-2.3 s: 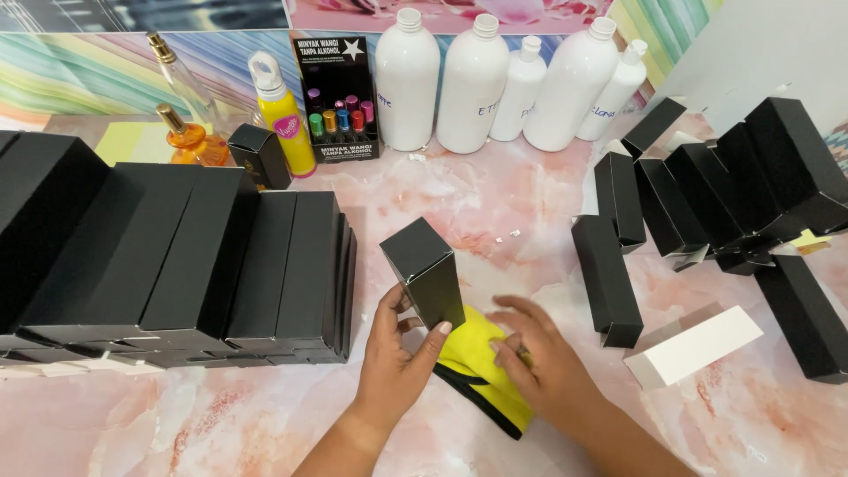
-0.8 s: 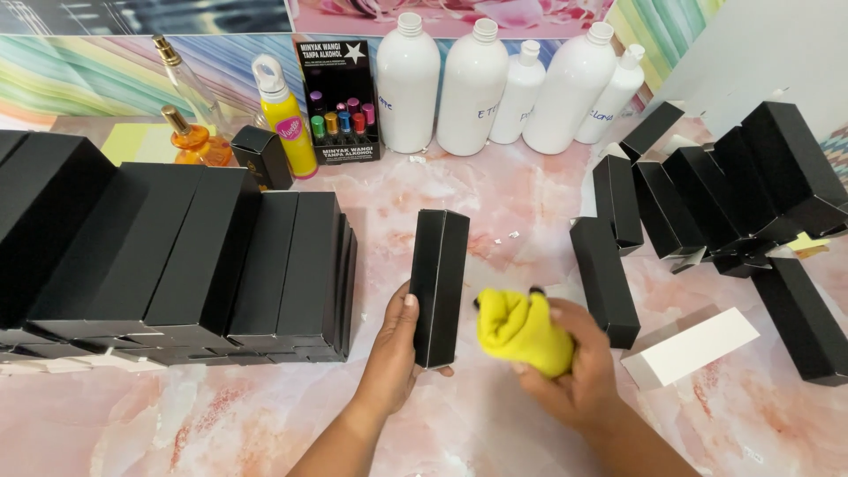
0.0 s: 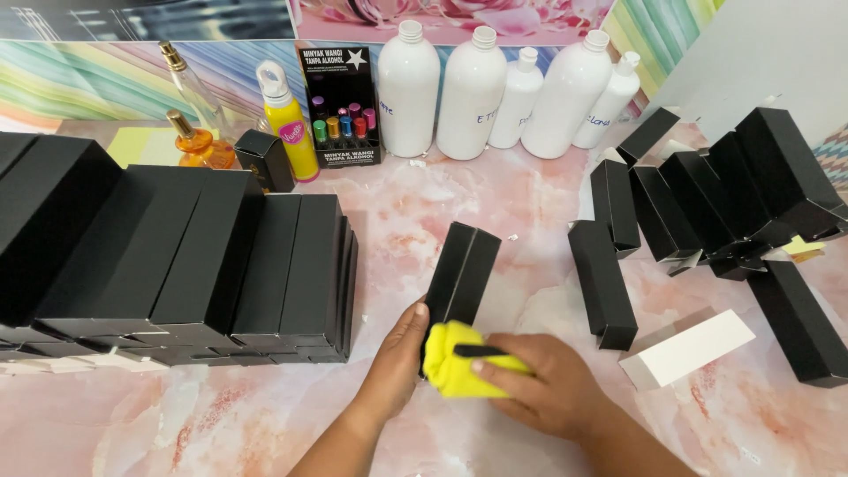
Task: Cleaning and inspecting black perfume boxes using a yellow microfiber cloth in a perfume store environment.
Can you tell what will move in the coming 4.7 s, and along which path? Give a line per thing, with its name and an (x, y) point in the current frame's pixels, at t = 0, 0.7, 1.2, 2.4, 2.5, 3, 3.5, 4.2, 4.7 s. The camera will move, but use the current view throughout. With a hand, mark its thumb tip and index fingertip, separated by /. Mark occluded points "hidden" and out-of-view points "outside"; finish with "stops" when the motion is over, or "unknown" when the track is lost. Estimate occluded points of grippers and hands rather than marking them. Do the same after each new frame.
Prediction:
long black perfume box: (457, 294) (463, 302) (471, 301) (453, 277) (443, 261) (438, 269) (429, 287) (447, 299) (441, 302)
yellow microfiber cloth with black trim: (469, 360) (501, 327) (529, 296) (517, 269) (474, 327) (448, 348) (439, 327) (486, 291) (481, 306)
left hand: (422, 304)/(442, 290) (426, 318)/(456, 296) (438, 325)/(453, 299) (421, 287)/(440, 276) (411, 273)/(430, 264) (402, 277)/(423, 280) (367, 282)/(421, 309) (413, 297)/(436, 317) (394, 306)/(411, 293)
right hand: (491, 399)/(477, 367) (511, 352)/(513, 323) (528, 324)/(546, 287) (522, 296)/(534, 261) (489, 362)/(490, 324) (474, 359)/(458, 345) (460, 346)/(451, 322) (498, 319)/(501, 282) (492, 336)/(491, 300)

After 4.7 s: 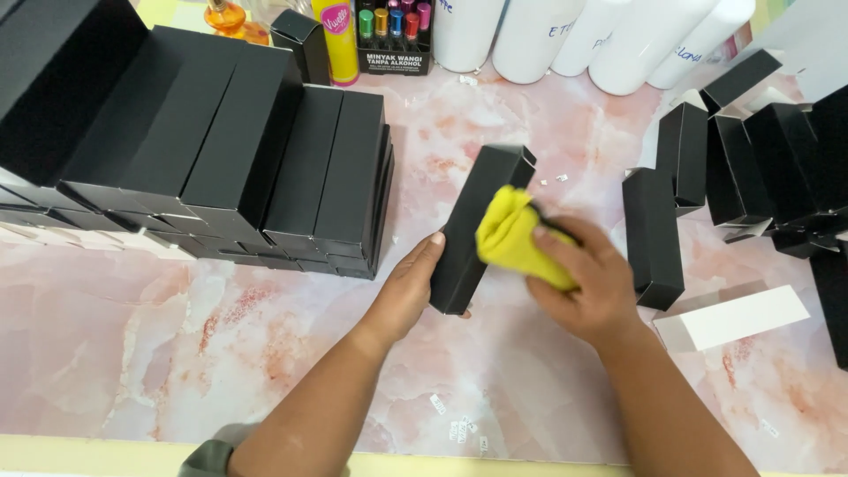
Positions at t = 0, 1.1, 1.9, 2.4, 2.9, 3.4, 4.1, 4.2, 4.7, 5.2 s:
long black perfume box: (480, 229) (508, 270) (521, 263) (501, 224) (473, 211) (474, 217) (480, 220) (489, 229) (484, 227) (482, 219)
yellow microfiber cloth with black trim: (523, 238) (562, 255) (562, 255) (562, 255) (529, 268) (479, 295) (473, 298) (504, 262) (500, 261) (563, 221)
left hand: (431, 225)/(447, 216) (479, 264)/(493, 250) (493, 288)/(496, 237) (438, 234)/(470, 241) (429, 222)/(456, 222) (432, 224)/(465, 233) (436, 224)/(456, 230) (446, 226)/(467, 235) (444, 228)/(463, 234) (452, 241)/(452, 210)
right hand: (528, 272)/(536, 234) (586, 239)/(593, 230) (591, 227)/(612, 238) (608, 212)/(601, 189) (519, 308)/(543, 254) (503, 335)/(495, 294) (499, 309)/(482, 284) (522, 274)/(525, 250) (508, 287)/(519, 249) (572, 241)/(595, 212)

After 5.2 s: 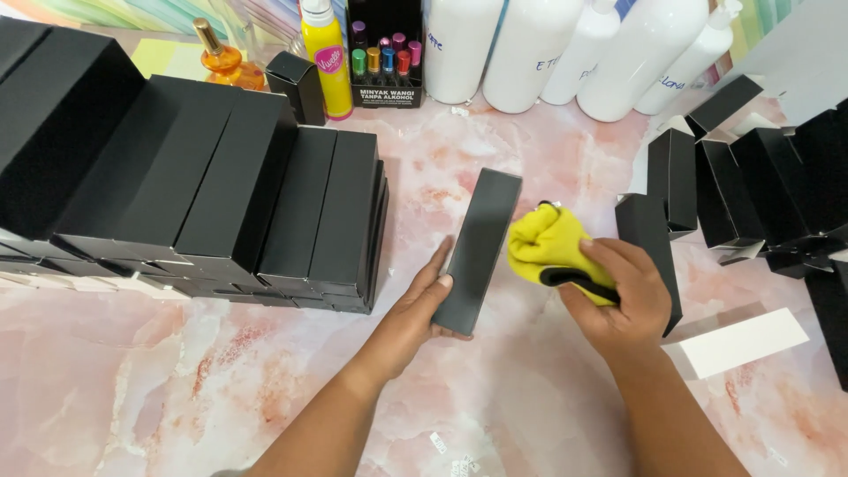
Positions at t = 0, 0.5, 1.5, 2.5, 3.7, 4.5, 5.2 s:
long black perfume box: (477, 252) (459, 247) (572, 282) (566, 283) (567, 292) (544, 295) (461, 251)
yellow microfiber cloth with black trim: (556, 253) (495, 304) (552, 296) stops
left hand: (447, 276)/(447, 243) (429, 263)/(439, 233) (467, 312)/(487, 277) (484, 322)/(489, 297) (492, 338)/(510, 304) (506, 355)/(499, 276) (425, 260)/(460, 272)
right hand: (567, 271)/(588, 243) (513, 328)/(516, 289) (617, 245)/(630, 217) (604, 245)/(619, 219) (605, 240)/(610, 229) (558, 283)/(606, 240) (543, 286)/(554, 257)

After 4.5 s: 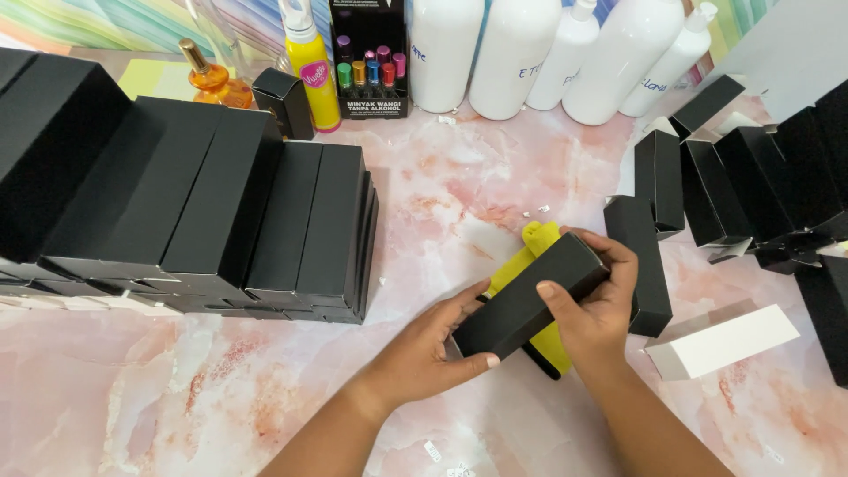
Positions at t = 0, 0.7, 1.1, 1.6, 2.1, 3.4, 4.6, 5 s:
long black perfume box: (530, 298) (448, 257) (442, 254) (435, 250) (438, 254) (462, 268) (474, 290) (463, 270)
yellow microfiber cloth with black trim: (537, 299) (537, 299) (535, 292) (527, 298) (537, 278) (472, 309) (544, 257) (462, 334)
left hand: (494, 359)/(486, 280) (412, 267)/(448, 278) (405, 265)/(442, 276) (399, 262)/(437, 265) (403, 263)/(449, 278) (429, 276)/(460, 276) (448, 285)/(477, 287) (424, 275)/(443, 270)
right hand: (543, 286)/(588, 242) (530, 289)/(542, 259) (548, 278)/(557, 242) (543, 270)/(535, 277) (536, 290)/(565, 267) (470, 351)/(529, 265) (546, 289)/(569, 244) (489, 368)/(474, 320)

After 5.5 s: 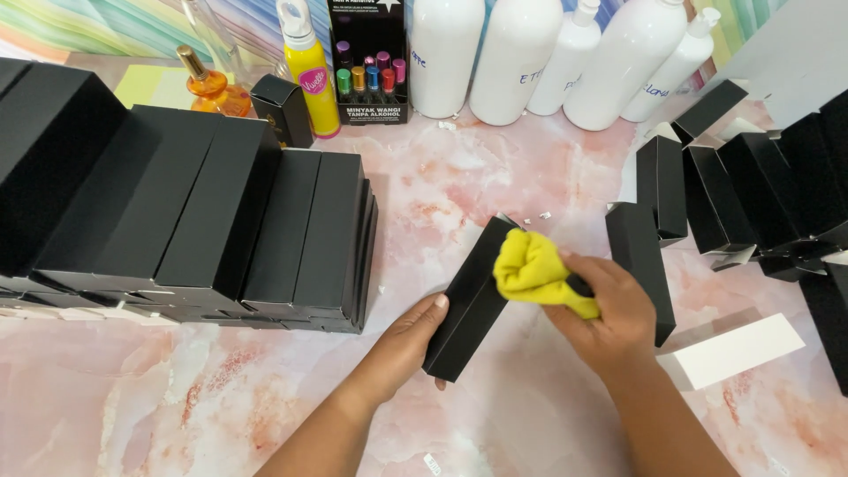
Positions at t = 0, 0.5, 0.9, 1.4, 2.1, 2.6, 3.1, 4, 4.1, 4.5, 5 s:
long black perfume box: (473, 298) (461, 278) (474, 300) (464, 284) (478, 288) (443, 249) (471, 266) (480, 280) (481, 283) (472, 277) (481, 288)
yellow microfiber cloth with black trim: (542, 273) (456, 360) (550, 264) (481, 323) (557, 259) (508, 320) (472, 354) (493, 329) (534, 284) (494, 310) (546, 272)
left hand: (447, 295)/(477, 296) (424, 282)/(444, 275) (448, 298)/(476, 292) (433, 288)/(460, 280) (442, 319)/(477, 267) (419, 295)/(455, 273) (423, 282)/(452, 265) (434, 288)/(462, 280) (437, 290)/(463, 280) (431, 288)/(459, 273) (443, 292)/(474, 298)
right hand: (542, 300)/(565, 257) (480, 381)/(466, 339) (544, 291)/(573, 248) (497, 351)/(491, 299) (547, 284)/(580, 245) (513, 339)/(518, 296) (497, 377)/(487, 334) (514, 350)/(503, 305) (540, 307)/(559, 269) (509, 337)/(512, 293) (543, 295)/(568, 257)

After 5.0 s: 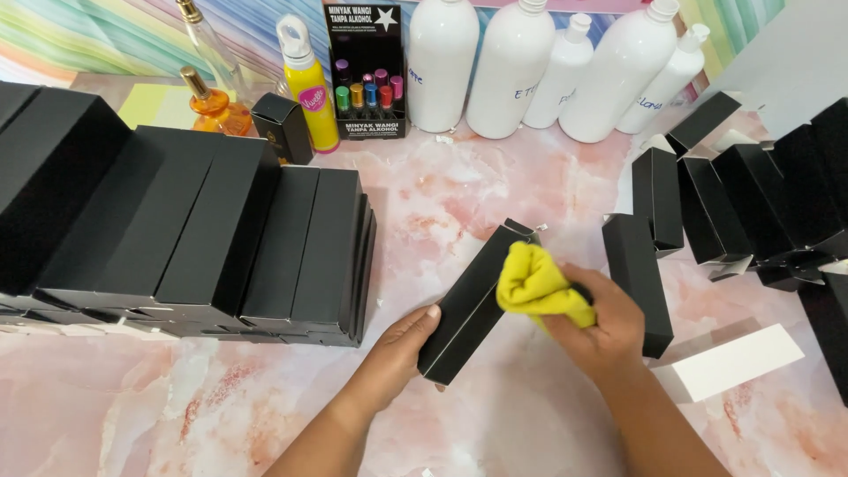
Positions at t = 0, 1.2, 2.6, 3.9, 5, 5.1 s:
long black perfume box: (478, 302) (478, 304) (468, 292) (431, 267) (486, 324) (489, 334)
yellow microfiber cloth with black trim: (542, 285) (555, 278) (462, 370) (488, 365) (562, 289) (562, 294)
left hand: (440, 307)/(471, 312) (439, 307)/(469, 299) (425, 299)/(446, 277) (416, 297)/(424, 261) (449, 335)/(463, 295) (455, 340)/(477, 305)
right hand: (540, 308)/(564, 270) (550, 301)/(576, 262) (488, 394)/(479, 342) (504, 376)/(501, 338) (560, 307)/(557, 249) (593, 289)/(598, 240)

